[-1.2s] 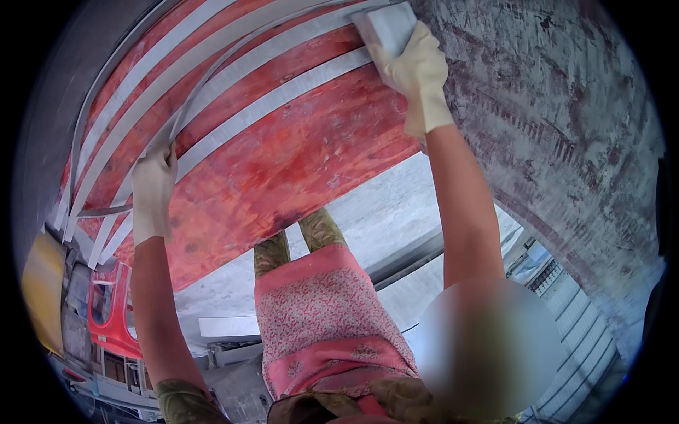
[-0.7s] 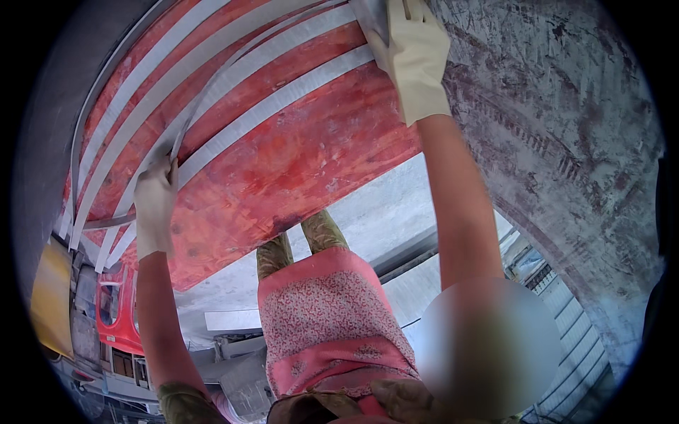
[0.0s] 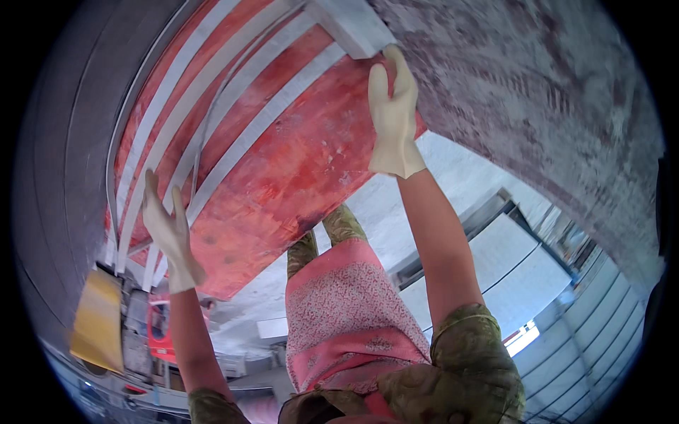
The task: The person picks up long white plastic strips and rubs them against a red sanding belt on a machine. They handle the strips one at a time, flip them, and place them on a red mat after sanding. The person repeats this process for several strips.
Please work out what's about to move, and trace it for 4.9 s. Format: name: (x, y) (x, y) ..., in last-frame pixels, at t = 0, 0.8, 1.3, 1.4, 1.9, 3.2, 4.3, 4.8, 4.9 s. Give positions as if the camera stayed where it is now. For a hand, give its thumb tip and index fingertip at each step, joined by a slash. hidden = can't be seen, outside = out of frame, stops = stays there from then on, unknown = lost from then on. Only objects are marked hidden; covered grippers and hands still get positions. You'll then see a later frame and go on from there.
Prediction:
left hand: (176, 185)/(153, 169) (244, 243)/(238, 234) (253, 246)/(246, 236) (254, 251)/(246, 241) (263, 256)/(254, 248) (270, 272)/(260, 259) (269, 335)/(267, 326) (285, 348)/(284, 340) (282, 348)/(282, 342)
right hand: (375, 62)/(393, 44) (375, 29)/(367, 40) (389, 63)/(382, 62) (390, 85)/(379, 85) (335, 59)/(334, 60) (381, 136)/(379, 123) (425, 316)/(419, 308) (419, 271)/(417, 268) (411, 269)/(410, 263)

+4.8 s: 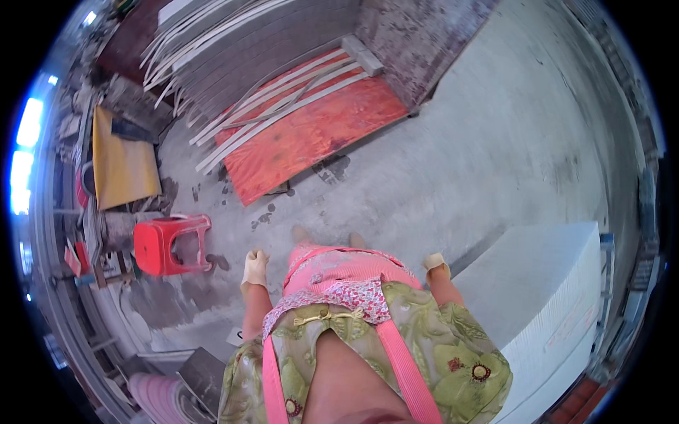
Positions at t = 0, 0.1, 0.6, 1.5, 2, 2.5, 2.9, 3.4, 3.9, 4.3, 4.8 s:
grey marble tile: hidden hidden hidden (78, 161) (78, 161) (78, 161) (79, 163) (79, 164) (81, 174) (73, 169) (75, 164)
grey marble tile: hidden hidden hidden (78, 144) (78, 144) (78, 144) (78, 144) (78, 144) (82, 160) stops
grey marble tile: hidden hidden hidden (77, 129) (77, 129) (77, 129) (77, 129) (77, 129) (77, 129) (77, 129) (77, 145)
left hand: (260, 249)/(263, 250) (254, 261)/(257, 262) (217, 288)/(221, 287) (152, 230)/(158, 231) (85, 176)/(90, 176) (87, 167)/(83, 174) (85, 171)/(84, 182) (81, 174)/(88, 178) (83, 181)/(90, 182) (78, 168)/(85, 171) (80, 166)/(84, 172)
right hand: (423, 254)/(422, 258) (410, 225)/(411, 227) (292, 190)/(296, 191) (206, 138)/(211, 139) (166, 125)/(170, 127) (147, 112)/(150, 115) (99, 114)/(102, 115) (84, 155)/(81, 152) (89, 163)/(85, 158) (80, 164)/(83, 162) (83, 154)/(85, 152)

